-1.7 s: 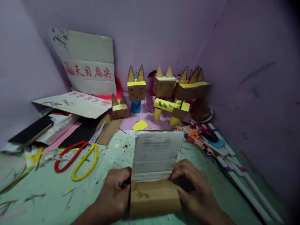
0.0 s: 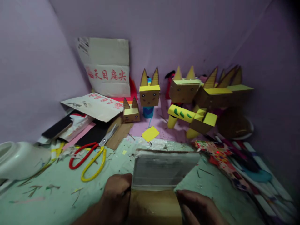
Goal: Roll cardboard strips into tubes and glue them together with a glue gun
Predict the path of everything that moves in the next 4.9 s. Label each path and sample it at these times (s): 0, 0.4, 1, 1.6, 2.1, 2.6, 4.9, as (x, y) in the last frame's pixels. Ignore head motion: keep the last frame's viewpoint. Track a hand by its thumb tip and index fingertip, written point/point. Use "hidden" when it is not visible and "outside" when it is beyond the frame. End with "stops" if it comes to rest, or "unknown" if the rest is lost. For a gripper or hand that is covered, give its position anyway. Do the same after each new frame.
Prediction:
brown and white cardboard strip: (158, 187) (164, 203) (138, 159) (154, 179) (158, 189) (156, 213) hidden
black pen: hidden hidden hidden hidden hidden (232, 191) outside
left hand: (133, 187)/(138, 199) (136, 191)/(143, 199) (132, 168)/(136, 163) (140, 196)/(148, 189) (140, 206)/(143, 209) unknown

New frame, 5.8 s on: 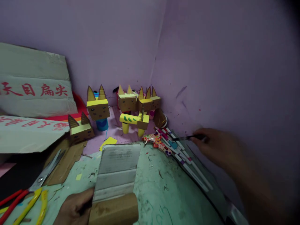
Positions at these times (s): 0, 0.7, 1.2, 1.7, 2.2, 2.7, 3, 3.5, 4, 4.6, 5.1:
brown and white cardboard strip: hidden (121, 191) (127, 182) (126, 180) (118, 182) (120, 190) (121, 191) (115, 185) (120, 190) (119, 190) (133, 162)
black pen: (244, 198) hidden hidden (88, 188) (91, 182) (125, 177) (143, 175) (139, 163) (146, 172) (147, 176) (159, 180)

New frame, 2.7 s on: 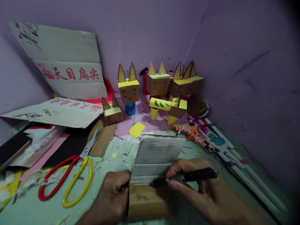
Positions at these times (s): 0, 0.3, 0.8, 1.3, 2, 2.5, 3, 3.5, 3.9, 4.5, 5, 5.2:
brown and white cardboard strip: (153, 176) (153, 177) (149, 172) (154, 177) (153, 177) (168, 152) (148, 192) (139, 189) (137, 183) (136, 183) (136, 179) (137, 181)
black pen: (184, 178) (199, 178) (190, 161) (188, 163) (187, 161) (205, 169) (193, 163) (180, 177) stops
left hand: (135, 185)/(132, 199) (134, 186)/(132, 197) (136, 181)/(140, 184) (143, 194)/(146, 168) (124, 174)/(120, 164) (113, 201)/(98, 176) (110, 162)/(114, 143) (90, 185)/(95, 151) outside/(149, 221) outside outside/(146, 223) outside
right hand: (171, 183)/(169, 181) (185, 179)/(184, 182) (174, 156)/(166, 150) (169, 156)/(165, 153) (169, 157)/(164, 153) (180, 157)/(185, 152) (202, 200)/(184, 180) (178, 212)/(159, 200) outside outside outside outside

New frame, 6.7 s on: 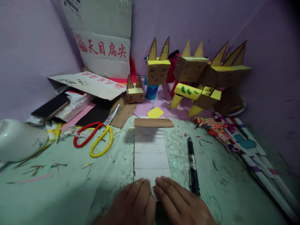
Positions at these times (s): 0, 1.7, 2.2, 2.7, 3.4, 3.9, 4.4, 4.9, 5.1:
brown and white cardboard strip: (151, 155) (153, 168) (154, 178) (153, 178) (156, 159) (156, 191) (154, 184) (157, 160) (154, 188)
left hand: (145, 202)/(153, 194) (141, 185)/(144, 193) (140, 197)/(145, 191) (137, 199)/(145, 193) (136, 180)/(136, 184) (137, 203)/(148, 197) (140, 201)/(149, 195) (138, 176)/(143, 180) (140, 189)/(145, 191)

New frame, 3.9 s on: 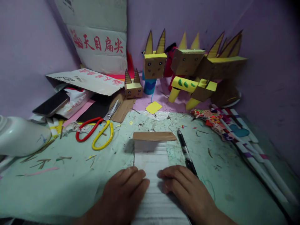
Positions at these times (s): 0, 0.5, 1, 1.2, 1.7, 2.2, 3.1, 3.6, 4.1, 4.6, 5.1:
brown and white cardboard strip: (155, 176) (153, 171) (156, 150) (153, 174) (154, 175) (156, 176) (158, 187) (156, 185) (157, 178) (158, 173) (158, 168)
left hand: (138, 187)/(148, 182) (140, 186)/(149, 180) (138, 164)/(143, 168) (140, 175)/(145, 177) (139, 190)/(147, 186) (140, 171)/(144, 180) (144, 212)/(150, 208) (135, 186)/(135, 186) (136, 184)/(142, 181) unknown
right hand: (170, 186)/(164, 192) (172, 182)/(158, 178) (163, 162)/(157, 163) (167, 182)/(158, 184) (170, 184)/(158, 185) (168, 172)/(160, 178) outside/(180, 218) (180, 209)/(164, 197) (175, 189)/(164, 182) (170, 179)/(163, 178) (175, 181)/(163, 180)

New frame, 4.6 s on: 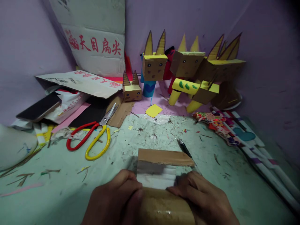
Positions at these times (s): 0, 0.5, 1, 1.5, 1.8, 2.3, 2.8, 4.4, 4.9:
brown and white cardboard strip: (162, 186) (162, 180) (162, 177) (160, 186) (160, 185) (161, 178) (160, 181) (157, 192) (162, 184)
right hand: (175, 193)/(168, 192) (182, 195)/(168, 194) (176, 198)/(172, 200) (176, 196)/(169, 199) (179, 196)/(170, 199) unknown

